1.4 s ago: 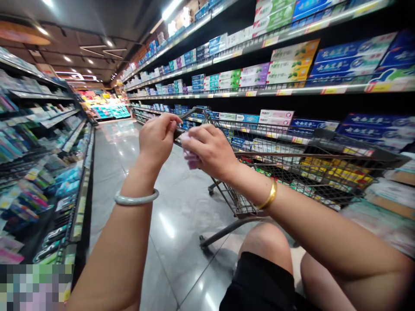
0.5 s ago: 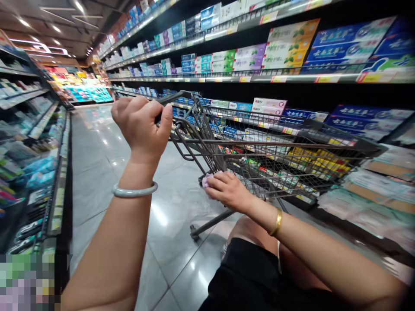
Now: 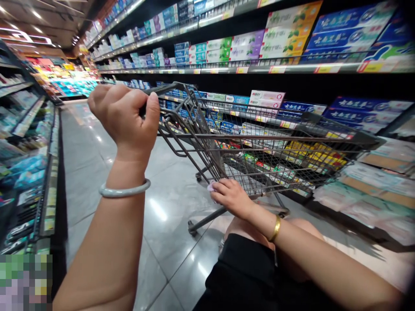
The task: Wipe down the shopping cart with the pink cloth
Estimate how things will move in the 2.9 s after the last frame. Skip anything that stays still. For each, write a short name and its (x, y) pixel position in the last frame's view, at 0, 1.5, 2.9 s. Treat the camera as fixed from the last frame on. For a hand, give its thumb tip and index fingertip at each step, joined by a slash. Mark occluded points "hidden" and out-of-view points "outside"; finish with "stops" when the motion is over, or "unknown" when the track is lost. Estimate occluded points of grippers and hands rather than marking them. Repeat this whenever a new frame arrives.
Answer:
metal shopping cart: (250, 157) (262, 151) (254, 146)
pink cloth: (212, 187) (187, 118) (173, 105)
left hand: (159, 97)/(153, 117) (142, 97)/(154, 111) (149, 104)/(152, 115)
right hand: (215, 198)/(212, 195) (184, 108)/(178, 99) (181, 107)/(173, 99)

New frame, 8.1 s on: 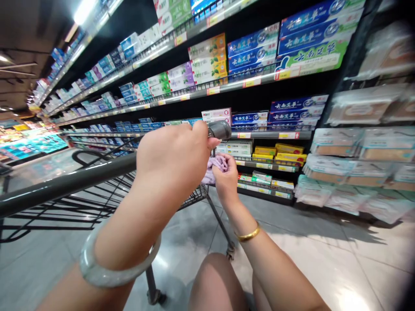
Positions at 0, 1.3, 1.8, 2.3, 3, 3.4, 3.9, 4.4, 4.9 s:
metal shopping cart: (139, 186) (170, 172) (167, 175) (163, 178) (156, 183) (164, 179) (170, 180) (171, 184) (177, 179)
pink cloth: (215, 168) (236, 145) (232, 153) (218, 170) (271, 136) (252, 133) (228, 141) (222, 144) (249, 136)
left hand: (212, 138)/(195, 143) (221, 135)/(215, 132) (227, 134)/(220, 128) unknown
right hand: (213, 168)/(216, 158) (234, 153)/(239, 138) (231, 158)/(235, 146) (224, 164)/(226, 157) (255, 147)/(283, 129) (242, 145)/(250, 129) (236, 147)/(240, 128) (225, 156)/(229, 134) (240, 148)/(248, 127)

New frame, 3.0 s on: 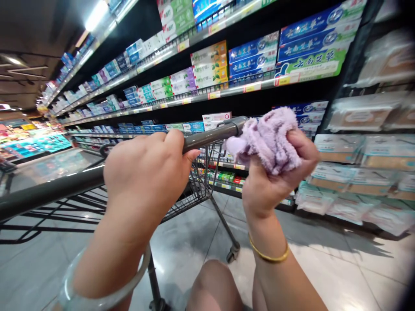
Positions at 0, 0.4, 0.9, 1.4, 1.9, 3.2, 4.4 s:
metal shopping cart: (149, 186) (157, 182) (162, 183) (163, 187) (170, 182) (149, 173) (118, 191)
pink cloth: (267, 141) (248, 137) (223, 144) (218, 148) (245, 140) (255, 116) (193, 144)
left hand: (192, 153)/(173, 155) (202, 148)/(192, 147) (202, 146)/(205, 127) (179, 153)/(166, 147) (213, 143)/(200, 145) (214, 137)/(209, 142) (135, 178)/(127, 189)
right hand: (251, 151)/(279, 134) (238, 150)/(245, 133) (232, 151)/(235, 132) (221, 160)/(224, 138) (236, 152)/(243, 131) (254, 109)/(240, 108) (187, 154)/(164, 142)

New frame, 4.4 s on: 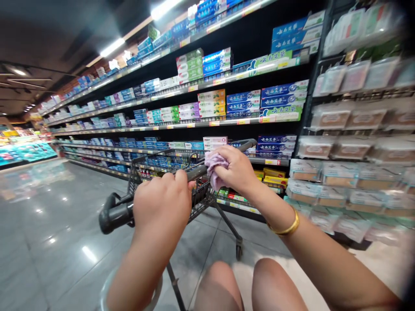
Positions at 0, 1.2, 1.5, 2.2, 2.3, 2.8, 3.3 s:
metal shopping cart: (178, 190) (167, 196) (169, 198) (165, 196) (165, 196) (170, 192) (170, 187)
pink cloth: (216, 167) (197, 185) (181, 192) (192, 188) (192, 189) (218, 187) (201, 173)
left hand: (189, 183)/(180, 190) (172, 194)/(183, 181) (145, 198)/(142, 201) (173, 183)/(166, 197) (179, 182)/(174, 194) (200, 186)/(198, 180) (195, 183)/(202, 173)
right hand: (213, 172)/(202, 165) (204, 188)/(193, 174) (189, 195)/(177, 182) (194, 196)/(186, 179) (196, 197)/(188, 179) (213, 195)/(219, 182) (196, 184)/(197, 171)

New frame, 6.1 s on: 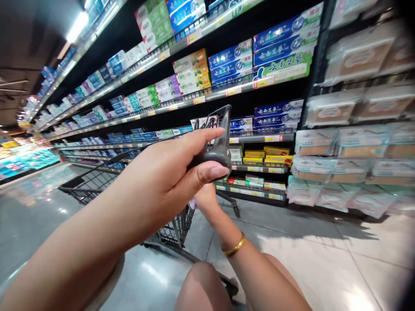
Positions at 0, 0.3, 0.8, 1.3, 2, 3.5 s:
metal shopping cart: (156, 194) (151, 198) (138, 191) (140, 195) (139, 201) (122, 209)
pink cloth: hidden (193, 203) (201, 204) (210, 205) (213, 192) (264, 146)
left hand: (226, 164)/(221, 137) (218, 164)/(193, 182) (256, 147)/(224, 163) (197, 164)/(191, 156) (199, 171)/(185, 190) (205, 168)/(192, 182)

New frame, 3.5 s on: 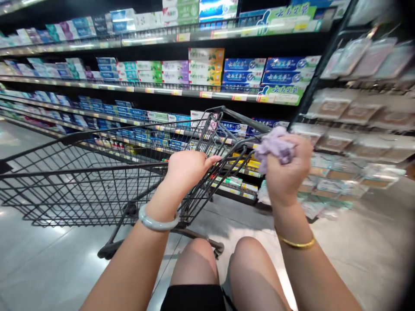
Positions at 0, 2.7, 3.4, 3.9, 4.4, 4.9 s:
metal shopping cart: (139, 177) (118, 183) (128, 183) (140, 185) (139, 192) (140, 192)
pink cloth: (274, 149) hidden (232, 170) (243, 171) (255, 160) (240, 171)
left hand: (222, 156)/(200, 167) (219, 157)/(206, 165) (223, 157)/(210, 163) (224, 157)/(217, 161) (205, 162)/(189, 168) (209, 161)/(192, 167)

